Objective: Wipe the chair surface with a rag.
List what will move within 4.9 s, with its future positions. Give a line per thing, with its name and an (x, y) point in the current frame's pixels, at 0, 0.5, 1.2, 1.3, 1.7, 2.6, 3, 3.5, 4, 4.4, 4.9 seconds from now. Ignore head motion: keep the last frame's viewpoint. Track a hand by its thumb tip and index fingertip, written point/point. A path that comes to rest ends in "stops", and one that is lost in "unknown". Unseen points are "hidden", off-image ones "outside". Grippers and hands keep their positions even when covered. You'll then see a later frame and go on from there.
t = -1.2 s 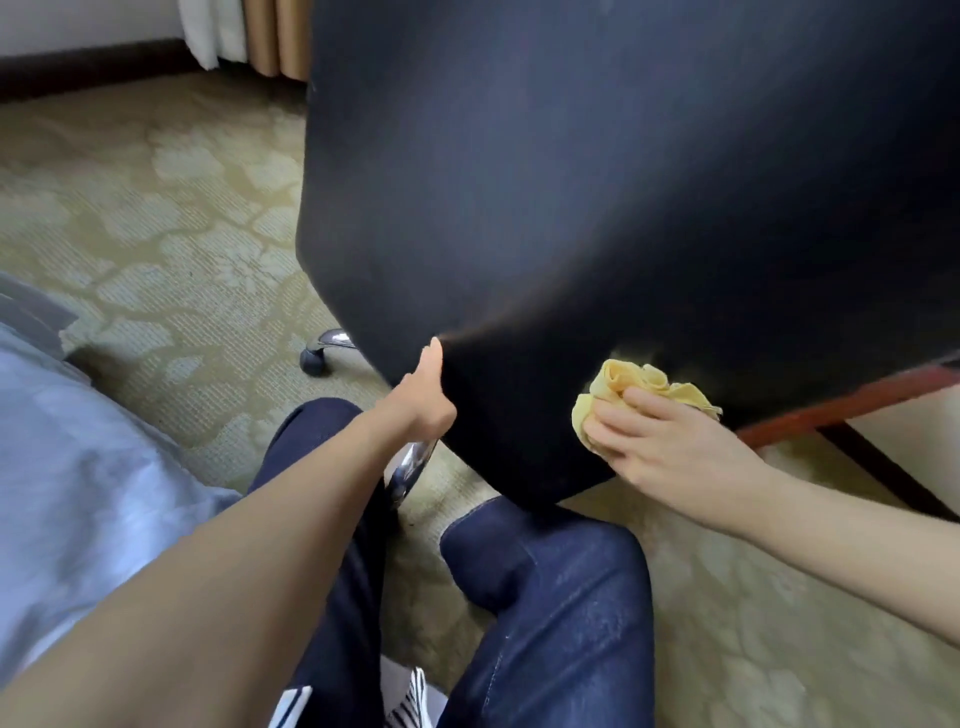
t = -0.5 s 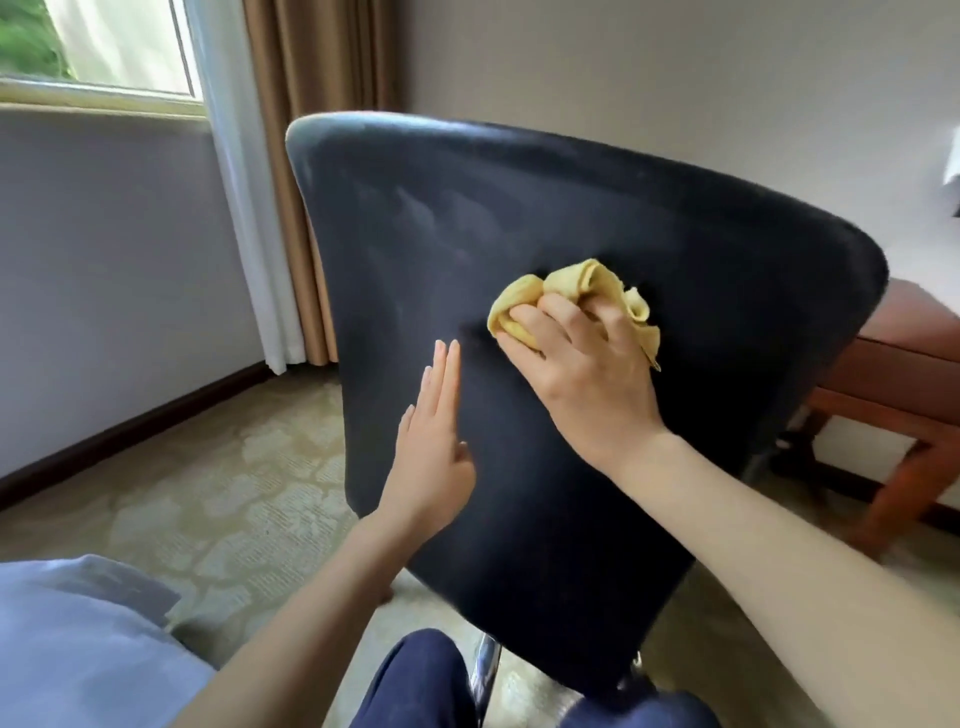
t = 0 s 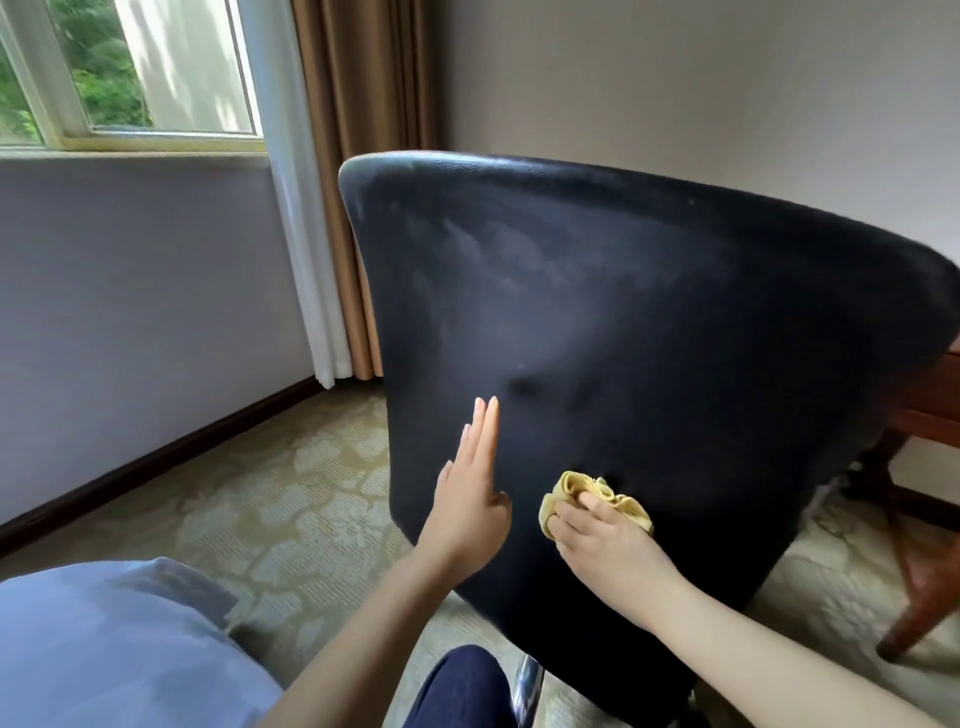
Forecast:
yellow rag: (591, 503) (628, 571) (814, 499) (787, 528) (719, 638) outside outside outside outside outside outside
left hand: (488, 493)/(493, 393) (481, 531)/(483, 448) (683, 566)/(622, 458) (686, 567)/(622, 459) (685, 593)/(646, 485) outside outside outside outside outside outside
right hand: (607, 581)/(596, 553) (618, 609)/(606, 627) (802, 510)/(769, 484) (780, 535)/(742, 511) (733, 665)/(696, 627) outside outside outside outside outside outside

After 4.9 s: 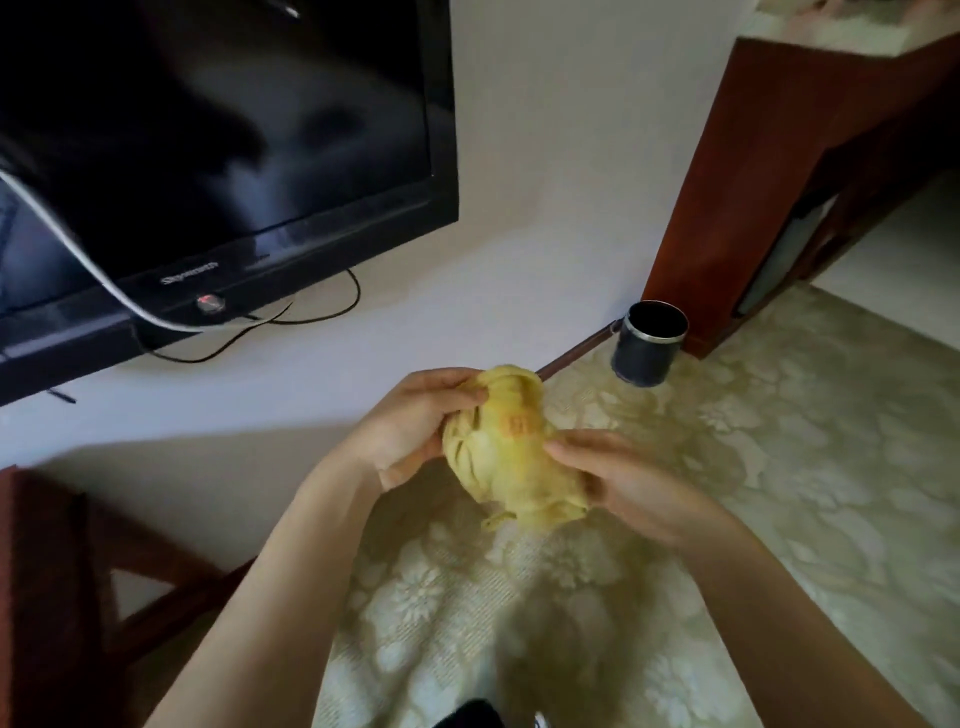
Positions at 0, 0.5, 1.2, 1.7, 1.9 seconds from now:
yellow rag: (513, 447) (686, 201) (866, 83) (896, 1) (899, 4)
left hand: (485, 399)/(504, 391) (661, 176)/(684, 183) (851, 87)/(828, 70) outside outside
right hand: (540, 440)/(520, 448) (712, 180)/(704, 168) (889, 70)/(893, 45) outside outside

